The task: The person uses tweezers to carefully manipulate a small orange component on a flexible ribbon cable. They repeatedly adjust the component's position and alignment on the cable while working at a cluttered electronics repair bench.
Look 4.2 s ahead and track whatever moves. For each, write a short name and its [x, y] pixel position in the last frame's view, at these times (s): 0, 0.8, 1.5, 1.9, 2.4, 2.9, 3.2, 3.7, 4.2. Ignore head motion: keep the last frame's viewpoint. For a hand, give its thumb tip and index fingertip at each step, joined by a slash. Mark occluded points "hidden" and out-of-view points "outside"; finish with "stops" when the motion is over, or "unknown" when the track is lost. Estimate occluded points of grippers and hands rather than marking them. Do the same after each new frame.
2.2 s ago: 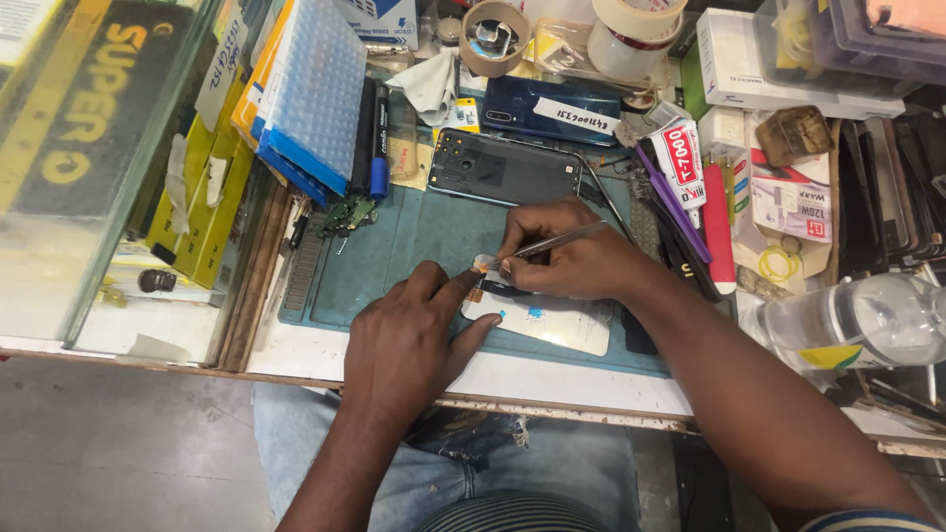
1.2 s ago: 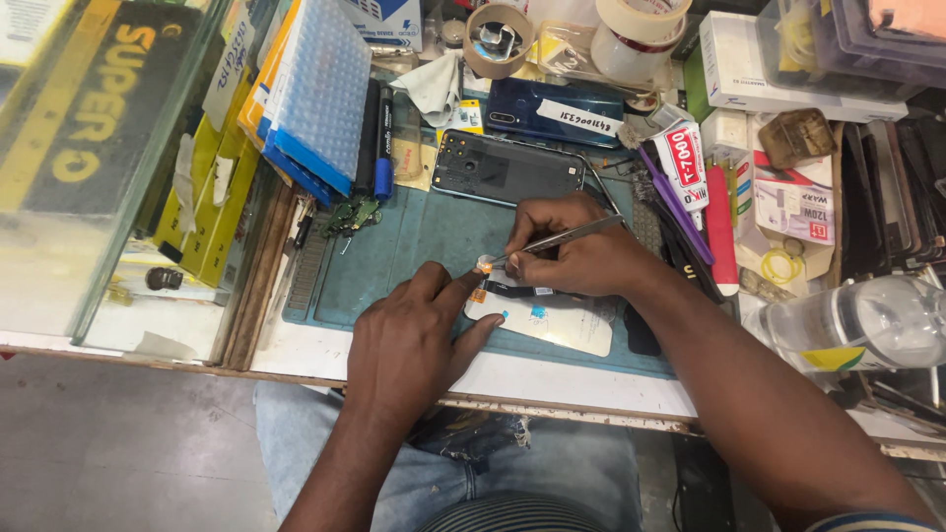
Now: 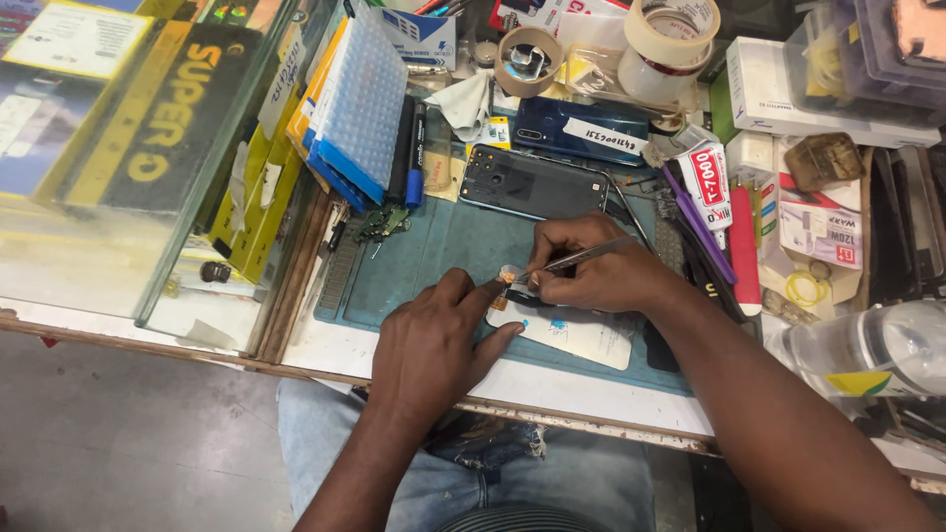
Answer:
right hand: [533, 284]/[541, 275] [534, 281]/[543, 272] [532, 278]/[542, 270] [530, 277]/[542, 267] [534, 277]/[545, 269] [531, 271]/[522, 260] [530, 268]/[517, 256] [534, 274]/[535, 267] [530, 273]/[536, 271]

